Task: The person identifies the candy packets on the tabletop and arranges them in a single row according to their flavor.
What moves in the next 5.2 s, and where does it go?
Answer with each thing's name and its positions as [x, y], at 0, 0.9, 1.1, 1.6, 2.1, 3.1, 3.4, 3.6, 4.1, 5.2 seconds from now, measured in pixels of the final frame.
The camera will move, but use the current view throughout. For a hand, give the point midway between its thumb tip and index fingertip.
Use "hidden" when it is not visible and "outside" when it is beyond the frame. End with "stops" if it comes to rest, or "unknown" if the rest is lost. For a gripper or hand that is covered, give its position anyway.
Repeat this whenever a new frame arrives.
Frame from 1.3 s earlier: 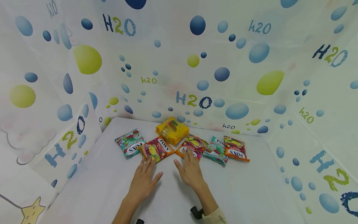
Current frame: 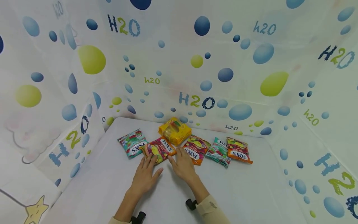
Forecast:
orange and magenta Fox's Fruits candy packet: [159, 151] [159, 151] [159, 151] [158, 151] [159, 153] [159, 156] [160, 156] [159, 155] [156, 156] [149, 157]
left hand: [155, 163] [152, 161] [151, 160] [146, 155] [142, 156] [143, 159] [142, 158] [141, 158] [138, 160] [131, 167]
right hand: [169, 153] [166, 152] [166, 152] [167, 152] [169, 151] [169, 151] [169, 150] [169, 149] [168, 147] [162, 146]

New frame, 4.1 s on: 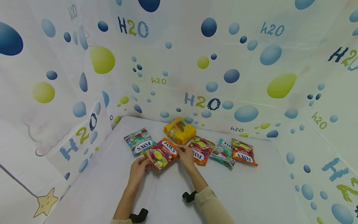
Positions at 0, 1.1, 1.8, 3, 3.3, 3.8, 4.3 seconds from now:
orange and magenta Fox's Fruits candy packet: [161, 154] [153, 155] [145, 157] [132, 162] [127, 165] [122, 169] [121, 170]
left hand: [143, 158] [136, 164] [129, 167] [113, 174] [108, 177] [102, 180] [101, 181]
right hand: [172, 147] [167, 145] [159, 145] [146, 150] [142, 153] [137, 156] [136, 158]

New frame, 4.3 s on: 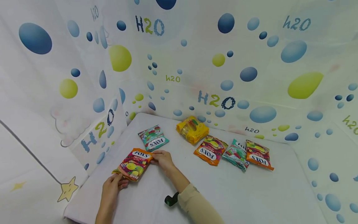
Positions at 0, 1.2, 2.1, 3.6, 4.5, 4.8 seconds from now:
left hand: [116, 173] [118, 176] [150, 158] [189, 148] [192, 148] [192, 150]
right hand: [148, 154] [155, 155] [186, 150] [216, 156] stops

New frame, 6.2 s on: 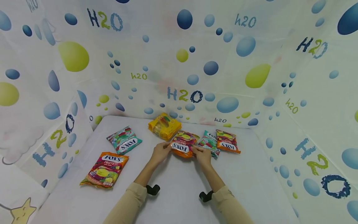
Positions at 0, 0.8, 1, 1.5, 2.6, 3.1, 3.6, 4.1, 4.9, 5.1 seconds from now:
orange and magenta Fox's Fruits candy packet: [183, 144] [182, 143] [181, 143] [179, 144] [171, 145] [165, 147] [160, 150] [156, 153] [150, 158] [148, 159]
left hand: [167, 144] [165, 144] [164, 144] [161, 146] [152, 149] [146, 152] [141, 154] [135, 157] [129, 164] [127, 165]
right hand: [188, 146] [186, 145] [186, 145] [183, 146] [175, 148] [171, 150] [166, 152] [162, 155] [157, 160] [155, 162]

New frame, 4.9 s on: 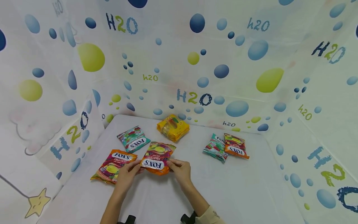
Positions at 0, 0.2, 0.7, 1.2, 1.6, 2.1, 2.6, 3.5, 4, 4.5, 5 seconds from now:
orange and magenta Fox's Fruits candy packet: [158, 157] [156, 159] [151, 162] [149, 165] [146, 168] [145, 170] [145, 171] stops
left hand: [137, 162] [135, 163] [130, 166] [127, 170] [123, 173] [123, 175] [123, 177] [123, 181] [125, 181] [127, 178] [131, 175]
right hand: [164, 160] [162, 162] [158, 165] [155, 168] [151, 169] [151, 171] [151, 172] [151, 175] [152, 176] [156, 173] [162, 169]

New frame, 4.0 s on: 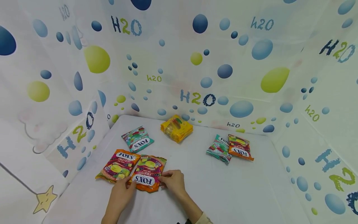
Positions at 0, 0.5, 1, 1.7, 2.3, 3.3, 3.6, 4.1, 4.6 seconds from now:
left hand: [129, 180] [130, 177] [134, 174] [154, 167] [170, 160] [186, 157] [192, 158] [203, 157] [210, 155]
right hand: [155, 176] [159, 173] [165, 169] [179, 163] [195, 159] [214, 153] [220, 152] [229, 150] [239, 148]

